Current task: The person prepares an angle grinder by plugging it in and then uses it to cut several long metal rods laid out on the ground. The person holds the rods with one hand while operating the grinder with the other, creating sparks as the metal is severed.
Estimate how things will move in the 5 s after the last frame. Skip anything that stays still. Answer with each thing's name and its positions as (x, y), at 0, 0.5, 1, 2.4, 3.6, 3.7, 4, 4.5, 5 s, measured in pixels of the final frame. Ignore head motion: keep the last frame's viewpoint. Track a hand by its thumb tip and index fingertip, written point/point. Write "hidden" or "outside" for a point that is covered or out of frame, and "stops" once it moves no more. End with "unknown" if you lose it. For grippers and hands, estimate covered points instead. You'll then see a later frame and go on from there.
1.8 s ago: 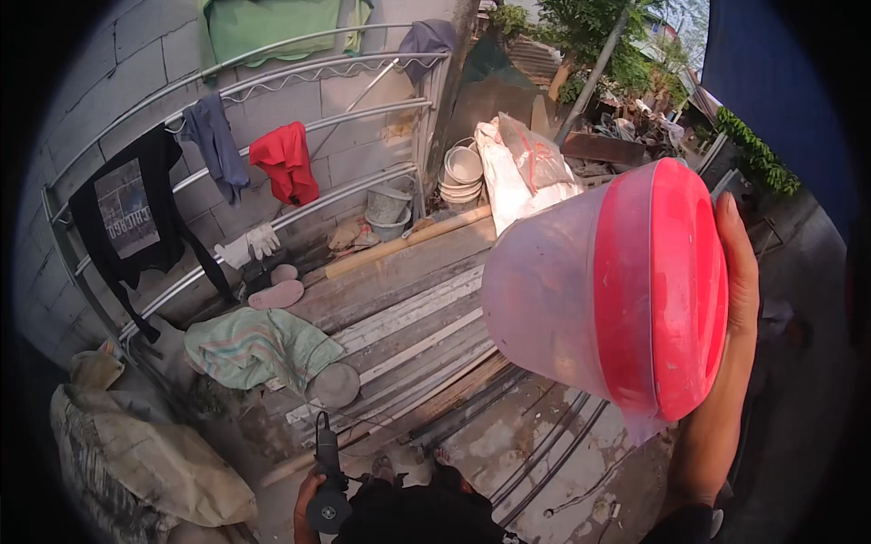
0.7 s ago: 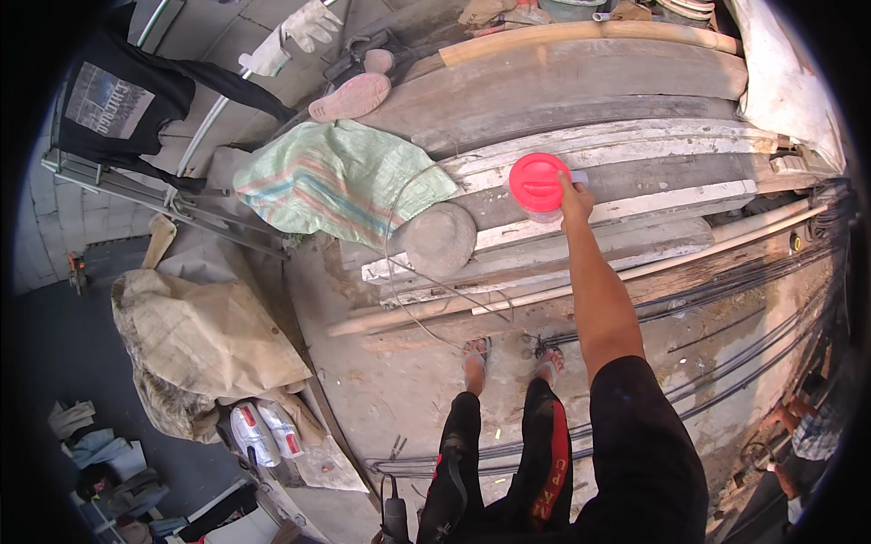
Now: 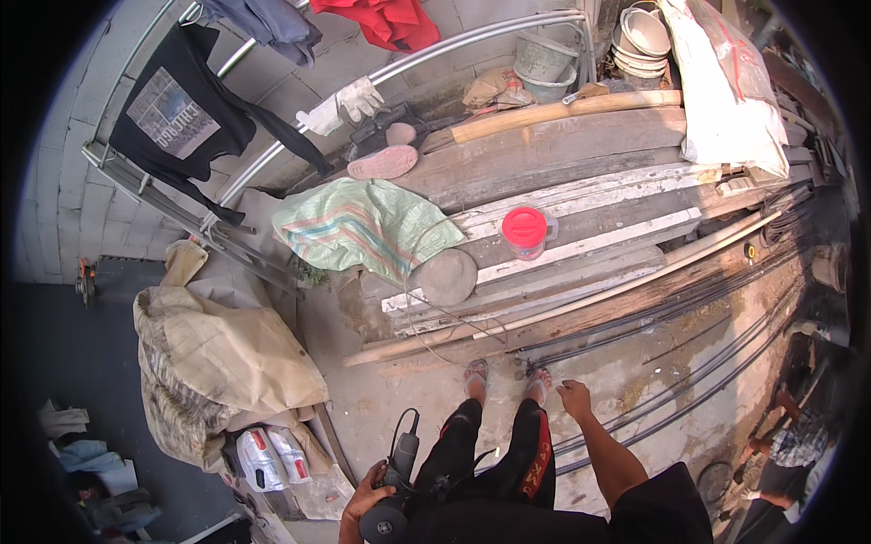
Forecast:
blue-grey angle grinder: (396, 483) (419, 412) outside outside outside outside outside outside outside
black power cord with plug: (407, 419) (415, 423) outside outside outside outside outside outside outside
left hand: (395, 487)/(382, 460) (397, 436)/(423, 368) outside/(482, 515) outside/(544, 543) outside outside outside outside outside
right hand: (557, 387)/(564, 381) (451, 474)/(473, 438) outside outside outside outside outside outside outside

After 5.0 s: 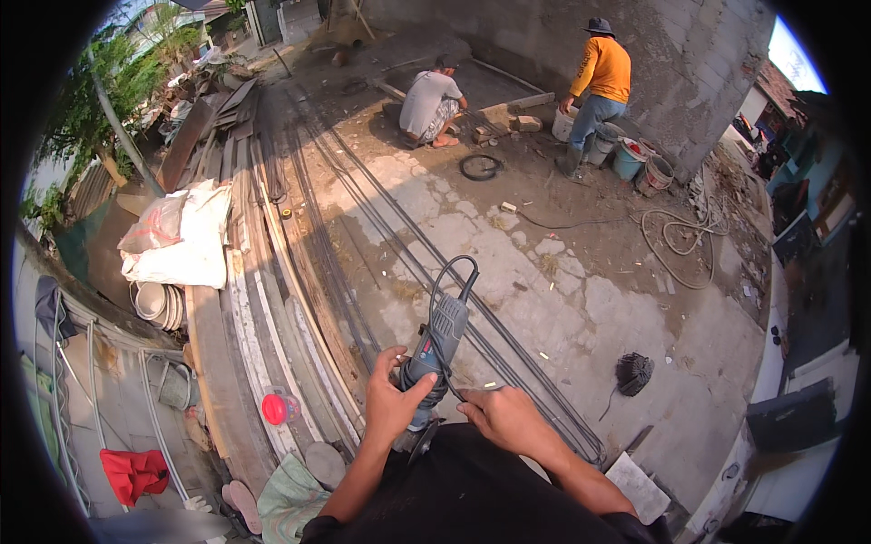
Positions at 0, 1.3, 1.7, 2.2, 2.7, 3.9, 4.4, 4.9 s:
blue-grey angle grinder: (431, 363) (447, 367) (447, 363) (443, 368) (442, 370) (462, 379) (466, 377) (471, 386)
black power cord with plug: (441, 367) (456, 370) (450, 363) (460, 355) (463, 358) (509, 337) (514, 355) (514, 357)
cigarette: hidden (416, 360) (415, 358) (414, 358) (412, 358) hidden (435, 362) (442, 367)
left hand: (432, 377)/(402, 350) (432, 373)/(416, 346) (432, 373)/(415, 346) (433, 380)/(411, 350) (440, 377)/(418, 347) (453, 390)/(436, 354) (458, 390)/(440, 354) (461, 400)/(444, 360)
right hand: (461, 403)/(465, 399) (477, 403)/(479, 388) (451, 382)/(469, 374) (466, 371)/(470, 367) (465, 388)/(474, 385) (533, 316)/(535, 309) (529, 333)/(529, 319) (541, 333)/(542, 322)

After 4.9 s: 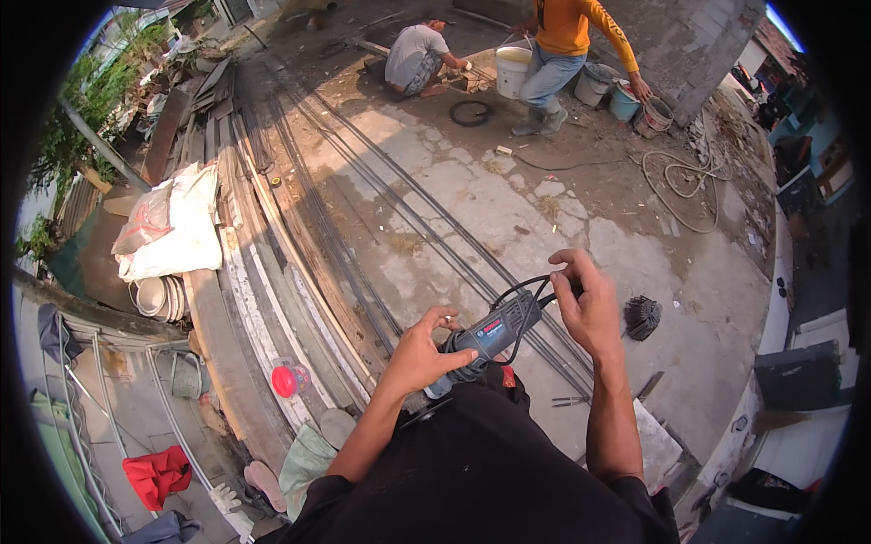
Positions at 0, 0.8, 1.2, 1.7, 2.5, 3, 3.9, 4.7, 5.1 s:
blue-grey angle grinder: (483, 340) (455, 341) (423, 325) (458, 329) (446, 346) (472, 346) (455, 355) (476, 356) (477, 345)
black power cord with plug: (528, 306) (546, 222) (511, 323) (482, 320) (552, 297) (504, 355) (596, 333) (576, 325) (597, 305)
left hand: (474, 356)/(453, 312) (402, 312)/(431, 316) (402, 322)/(408, 316) (446, 325)/(436, 310) (427, 336)/(429, 323) (470, 336)/(451, 326) (451, 356)/(440, 334) (476, 340)/(455, 327) (481, 345)/(465, 321)
right hand: (557, 278)/(557, 267) (644, 179)/(630, 194) (590, 329)/(592, 321) (458, 372)/(457, 340) (639, 259)/(648, 233) (508, 367)/(497, 366) (638, 298)/(638, 298) (646, 312)/(613, 312) (655, 256)/(655, 259)

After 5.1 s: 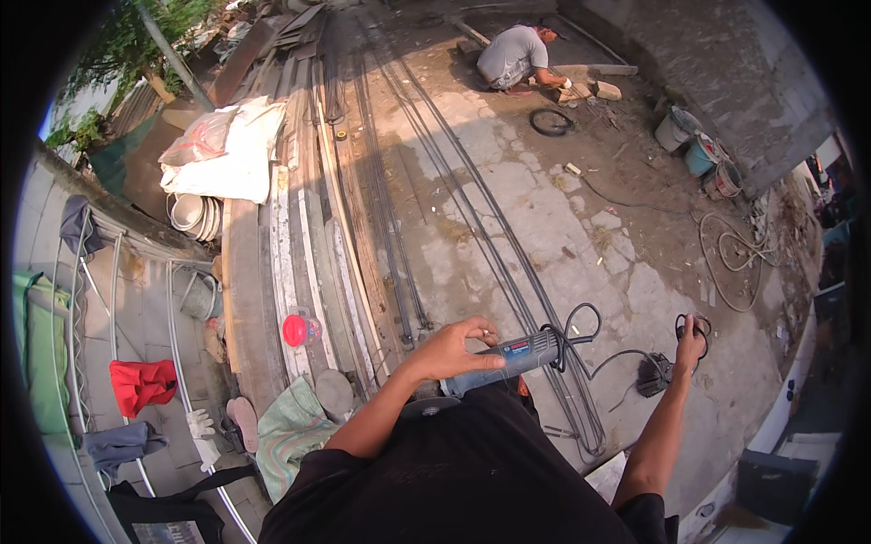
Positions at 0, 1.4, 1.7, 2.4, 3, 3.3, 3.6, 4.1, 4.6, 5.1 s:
blue-grey angle grinder: (498, 362) (524, 163) (491, 119) (570, 97) (566, 71) (570, 76) (569, 72) (562, 55) (541, 50) (522, 47)
black power cord with plug: (619, 354) (645, 278) (643, 270) (593, 99) (591, 83) (590, 77) (582, 69) (583, 53) (547, 39) (535, 40)
cigarette: (485, 333) (512, 147) (487, 106) (565, 81) (572, 6) outside outside hidden hidden hidden
left hand: (503, 365)/(494, 334) (516, 164)/(515, 153) (485, 124)/(490, 111) (562, 92)/(567, 85) (566, 4)/(572, 9) outside outside (561, 34)/(560, 46) (538, 47)/(539, 55) (519, 39)/(521, 49)
right hand: (689, 325)/(687, 326) (726, 303)/(719, 297) (787, 299)/(781, 310) (582, 93)/(582, 117) (582, 74)/(582, 85) (580, 76)/(581, 86) (582, 72)/(584, 80) (577, 54)/(579, 64) (555, 42)/(548, 48) (537, 42)/(531, 48)

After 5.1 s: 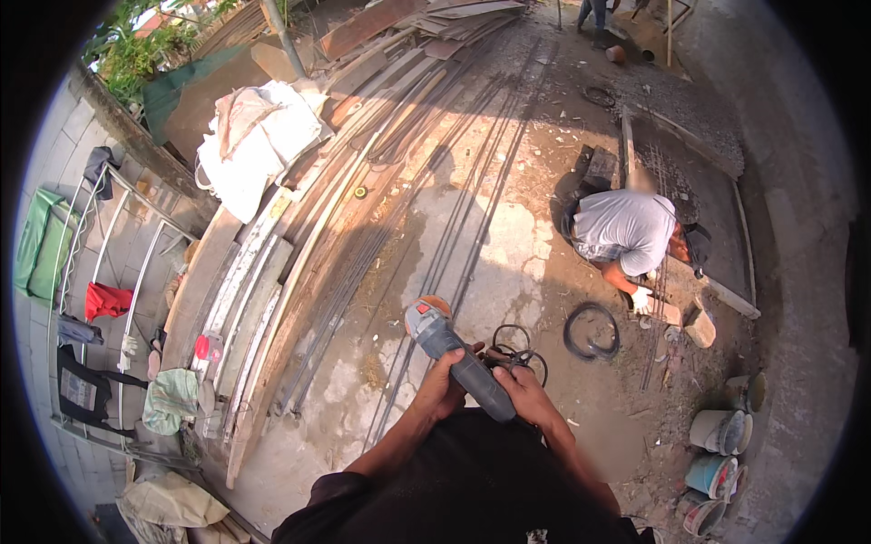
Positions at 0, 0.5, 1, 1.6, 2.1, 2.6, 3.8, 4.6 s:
blue-grey angle grinder: (460, 360) (450, 370) (473, 404) (425, 468) (372, 485) (374, 509) (277, 488) (235, 457)
black power cord with plug: (514, 354) (493, 348) (514, 367) (451, 431) (396, 449) (384, 473) (249, 454) (218, 424)
cigarette: hidden hidden hidden (532, 521) outside (343, 388) (260, 368) (271, 382)
left hand: (456, 351)/(475, 349) (434, 354)/(463, 354) (450, 398)/(473, 389) (399, 474)/(412, 454) (344, 487)/(360, 471) (351, 517)/(361, 500) (265, 496)/(287, 499) (228, 465)/(248, 466)
right hand: (502, 368)/(494, 361) (476, 366)/(488, 375) (506, 389)/(502, 393) (561, 493)/(521, 497) outside (350, 395)/(349, 386) (260, 369)/(260, 367) (271, 381)/(273, 379)

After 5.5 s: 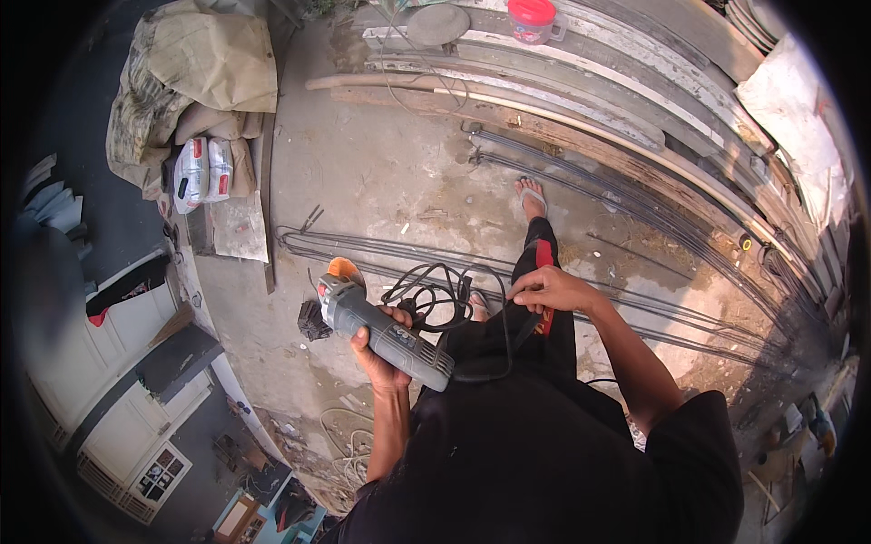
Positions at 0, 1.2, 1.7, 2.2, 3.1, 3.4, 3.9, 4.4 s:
blue-grey angle grinder: (385, 333) (528, 483) (602, 464) (615, 408) (623, 388) (635, 370) (631, 370) (623, 385)
black power cord with plug: (442, 299) (542, 464) (556, 454) (594, 422) (574, 462) (550, 457) (533, 422) (555, 369)
left hand: (358, 331)/(387, 312) (539, 488)/(540, 472) (617, 466)/(615, 455) (620, 412)/(620, 402) (633, 397)/(635, 391) (644, 380)/(645, 373) (641, 380)/(643, 372) (631, 392)/(632, 384)
right hand: (516, 300)/(511, 299) (557, 471)/(554, 467) (564, 467)/(563, 460) (541, 409)/(542, 406) (541, 446)/(540, 450) (511, 466)/(514, 462) (522, 410)/(516, 412) (521, 404)/(518, 408)

